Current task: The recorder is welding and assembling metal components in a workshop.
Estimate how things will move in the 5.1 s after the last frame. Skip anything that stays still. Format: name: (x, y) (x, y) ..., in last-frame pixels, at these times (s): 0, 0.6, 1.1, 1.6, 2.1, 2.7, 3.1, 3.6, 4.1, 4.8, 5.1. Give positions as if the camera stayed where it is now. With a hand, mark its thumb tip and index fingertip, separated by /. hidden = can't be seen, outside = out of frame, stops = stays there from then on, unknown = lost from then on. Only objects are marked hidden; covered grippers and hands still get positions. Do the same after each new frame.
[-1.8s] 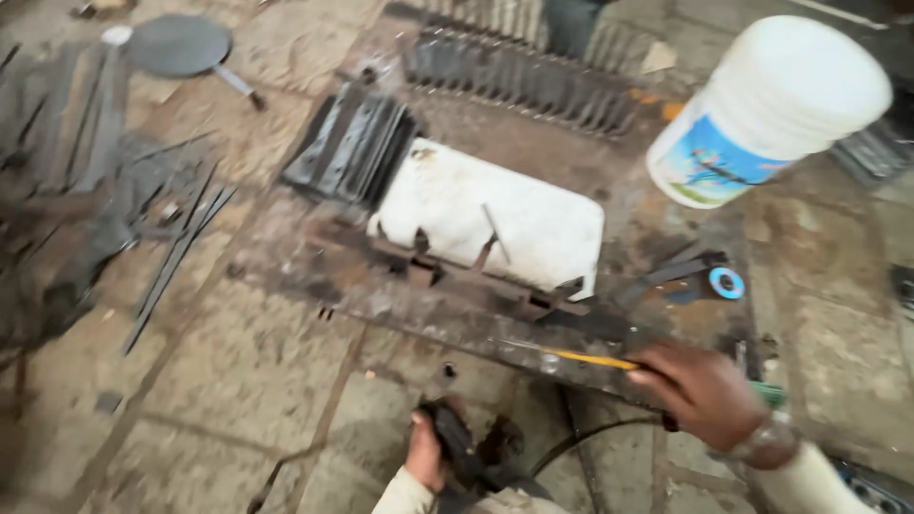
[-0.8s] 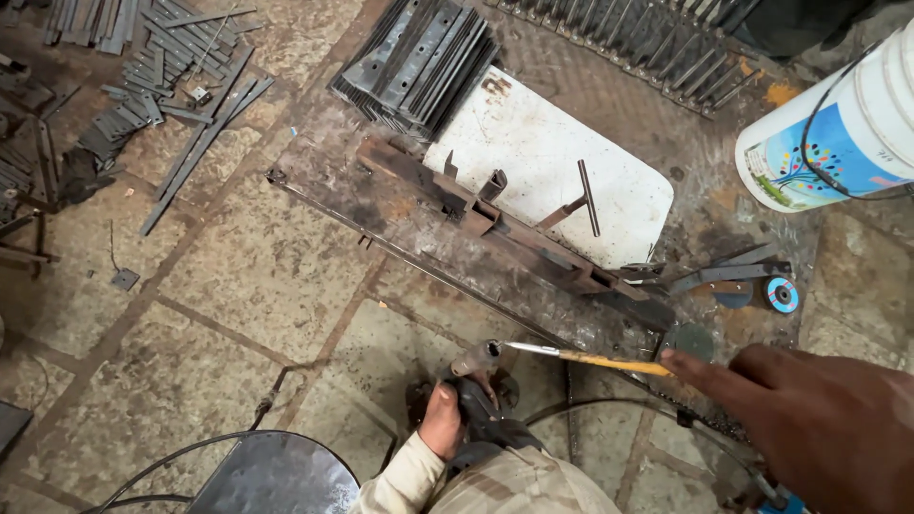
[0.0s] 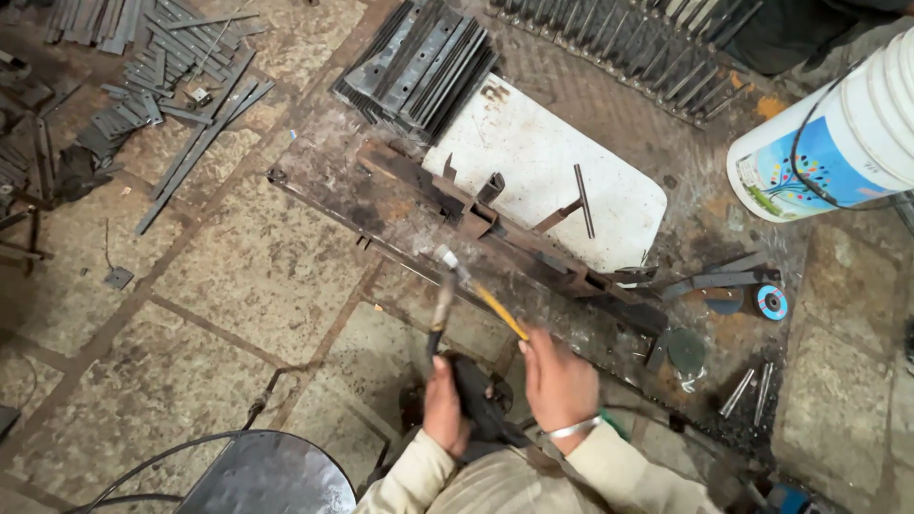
yellow screwdriver with green handle: (517, 328) (608, 387) (640, 390) (654, 391) (675, 400) (592, 325) (643, 428) (658, 434) (531, 371) (562, 383) (562, 368)
black welding torch: (460, 378) (456, 409) (464, 419) (467, 421) (477, 421) (455, 435) (459, 445) (468, 450) (436, 422) (452, 411) (456, 403)
left hand: (434, 359)/(462, 368) (413, 391)/(467, 404) (430, 409)/(464, 390) (437, 417)/(474, 398) (487, 430)/(489, 411) (412, 424)/(460, 403) (412, 432)/(470, 427) (425, 433)/(480, 431) (387, 391)/(437, 398) (411, 378)/(462, 405) (417, 370)/(467, 401)
right hand: (534, 351)/(526, 327) (654, 425)/(627, 382) (712, 424)/(660, 379) (767, 420)/(677, 379) (814, 483)/(723, 395) (616, 342)/(602, 317) (680, 461)/(658, 415) (697, 469)/(669, 416) (545, 384)/(537, 364) (592, 412)/(571, 373) (619, 400)/(578, 359)

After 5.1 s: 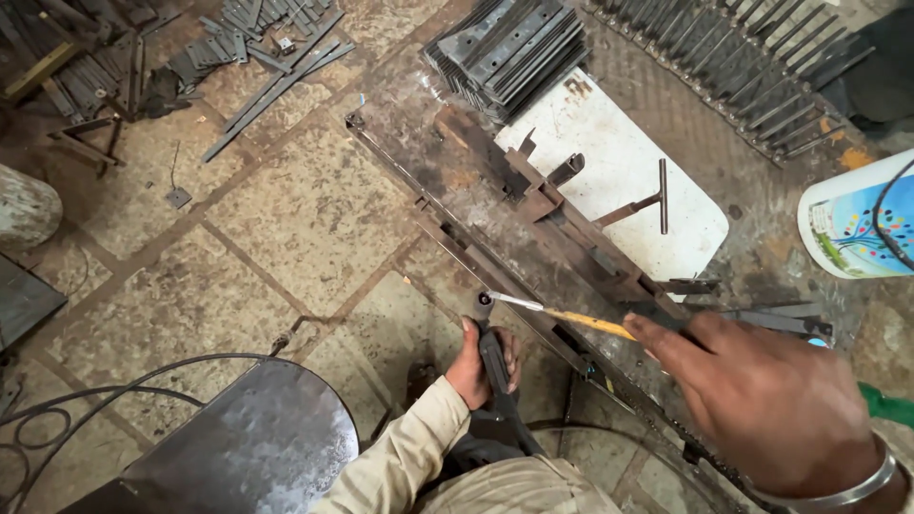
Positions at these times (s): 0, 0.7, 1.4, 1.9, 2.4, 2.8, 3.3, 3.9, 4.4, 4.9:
yellow screwdriver with green handle: (623, 331) (894, 307) (814, 312) (508, 315) (547, 337) (736, 390) (751, 357) stops
black welding torch: (493, 360) (519, 376) (488, 362) (453, 346) (461, 338) (515, 363) (604, 410) outside (632, 492) (652, 451)
left hand: (460, 320)/(502, 360) (528, 355)/(516, 369) (458, 325)/(499, 357) (470, 352)/(441, 333) (484, 346)/(454, 328) (512, 328)/(500, 329) (609, 374)/(595, 375) (632, 488)/(615, 469) (644, 462)/(655, 452) (641, 436)/(657, 421)
right hand: (679, 369)/(642, 324) (742, 382)/(757, 378) (843, 353)/(829, 321) (513, 324)/(513, 313) (548, 347)/(550, 332) (733, 397)/(735, 386) (682, 408)/(656, 400) outside (622, 504)/(623, 504) (645, 460)/(640, 456)

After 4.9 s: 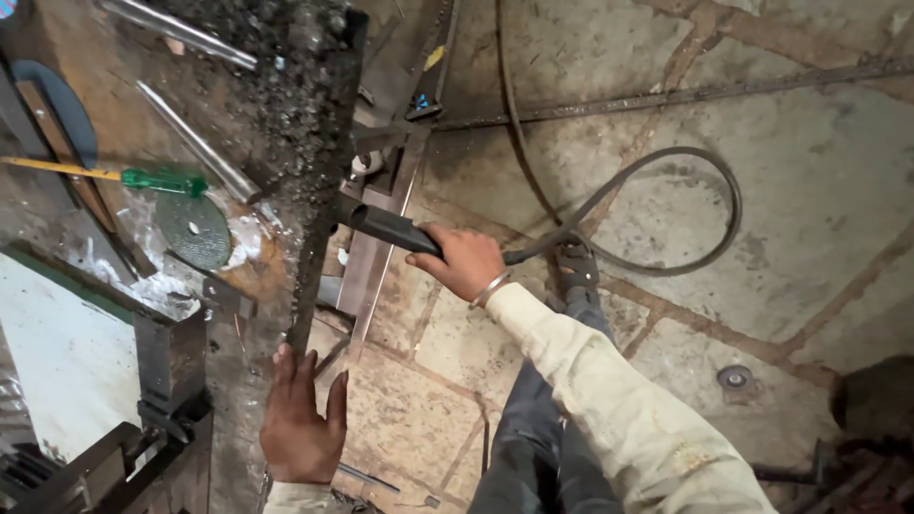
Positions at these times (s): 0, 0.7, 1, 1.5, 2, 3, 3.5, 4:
black welding torch: (397, 231) (395, 211) (417, 199) (488, 178) (552, 230) (143, 295) (181, 289) (137, 320)
left hand: (338, 376)/(307, 351) (339, 379)/(319, 366) (344, 405)/(310, 377) outside outside outside/(403, 505) (416, 508)/(426, 496) outside
right hand: (408, 260)/(421, 233) (385, 224)/(397, 207) (392, 219)/(417, 208) (483, 201)/(496, 172) (570, 268)/(581, 227) (183, 312)/(126, 284) (205, 324)/(176, 272) (147, 351)/(125, 299)

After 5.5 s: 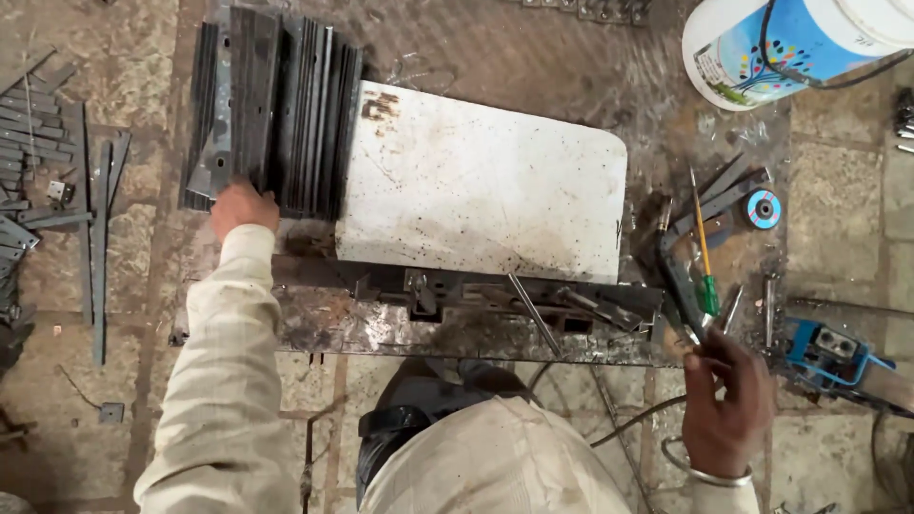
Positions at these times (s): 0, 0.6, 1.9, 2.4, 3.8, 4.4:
T-handle clamp screw: (534, 314) (534, 314) (523, 314) (543, 296) stops
short dark metal spacer block: hidden hidden hidden hidden (707, 308) (895, 281)
left hand: (270, 191)/(242, 191) (254, 217)/(231, 211) (432, 317)/(425, 282) (421, 309)/(426, 278) (447, 300)/(423, 260) (372, 283)/(327, 266)
right hand: (697, 352)/(718, 332) (689, 339)/(710, 314) (535, 344)/(538, 334) (533, 392)/(535, 361) (652, 333)/(692, 314) (862, 281)/(868, 275)

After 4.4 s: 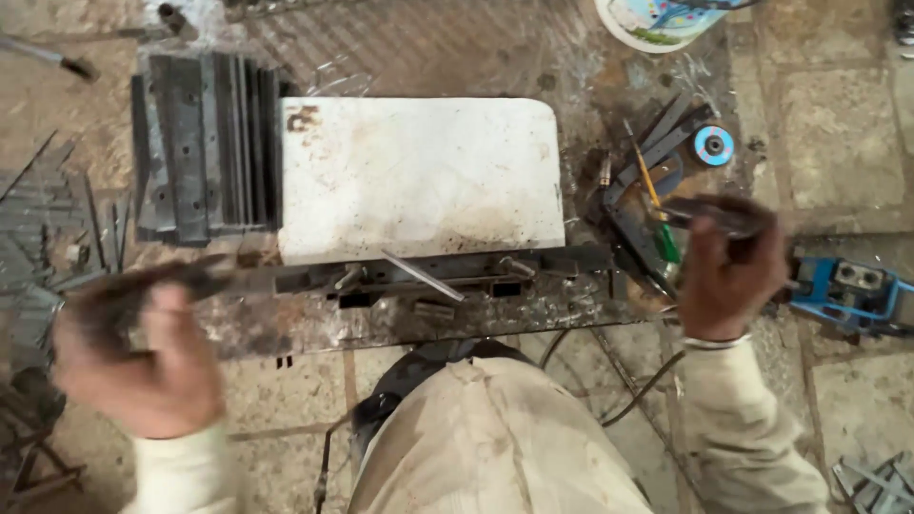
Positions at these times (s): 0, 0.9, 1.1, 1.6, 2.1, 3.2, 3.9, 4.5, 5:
welded flat bar with two rods: hidden hidden hidden (432, 218) (415, 116) (416, 126) (400, 107) (513, 96) outside
short dark metal spacer block: (143, 290) (291, 292) (291, 292) (291, 292) (291, 292) (291, 292) hidden hidden hidden
short dark metal spacer block: (714, 216) (545, 277) (545, 277) (545, 277) (545, 277) (545, 277) hidden hidden hidden
left hand: (170, 302)/(150, 293) (210, 282)/(210, 276) (347, 234)/(351, 226) (406, 243)/(405, 243) (403, 129)/(394, 120) (356, 202)/(337, 213) (328, 124)/(315, 138) (370, 157)/(359, 156) (374, 201)/(371, 174)
right hand: (701, 220)/(714, 214) (557, 230)/(566, 222) (468, 266)/(464, 246) (449, 230)/(448, 230) (475, 128)/(485, 121) (486, 198)/(511, 196) (488, 117)/(501, 118) (550, 27)/(556, 27) outside

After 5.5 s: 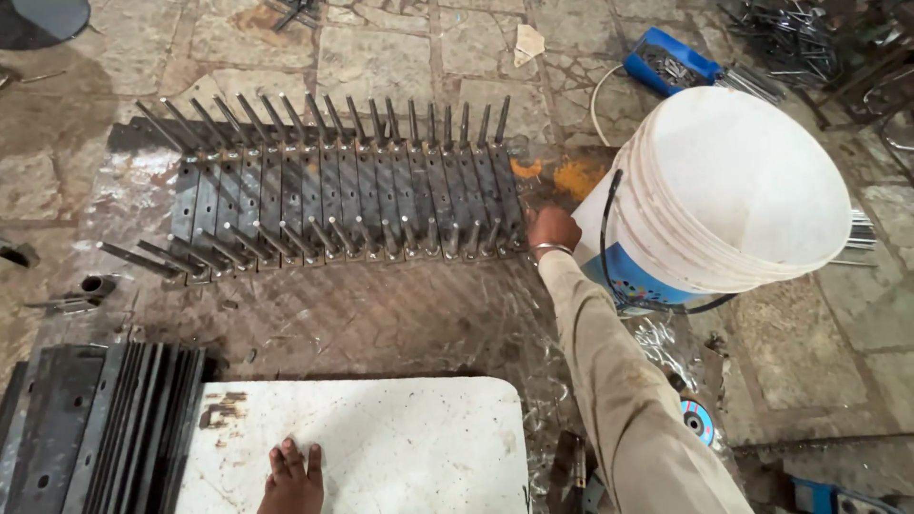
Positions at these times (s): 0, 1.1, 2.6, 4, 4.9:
welded flat bar with two rods: (508, 193) (486, 210) (486, 210) (486, 210) hidden
flat steel bar with slotted holes: hidden hidden (87, 425) outside outside
left hand: (308, 473)/(314, 443) (310, 506)/(304, 430) (112, 510)/(97, 505) outside outside
right hand: (528, 212)/(542, 225) outside outside outside outside

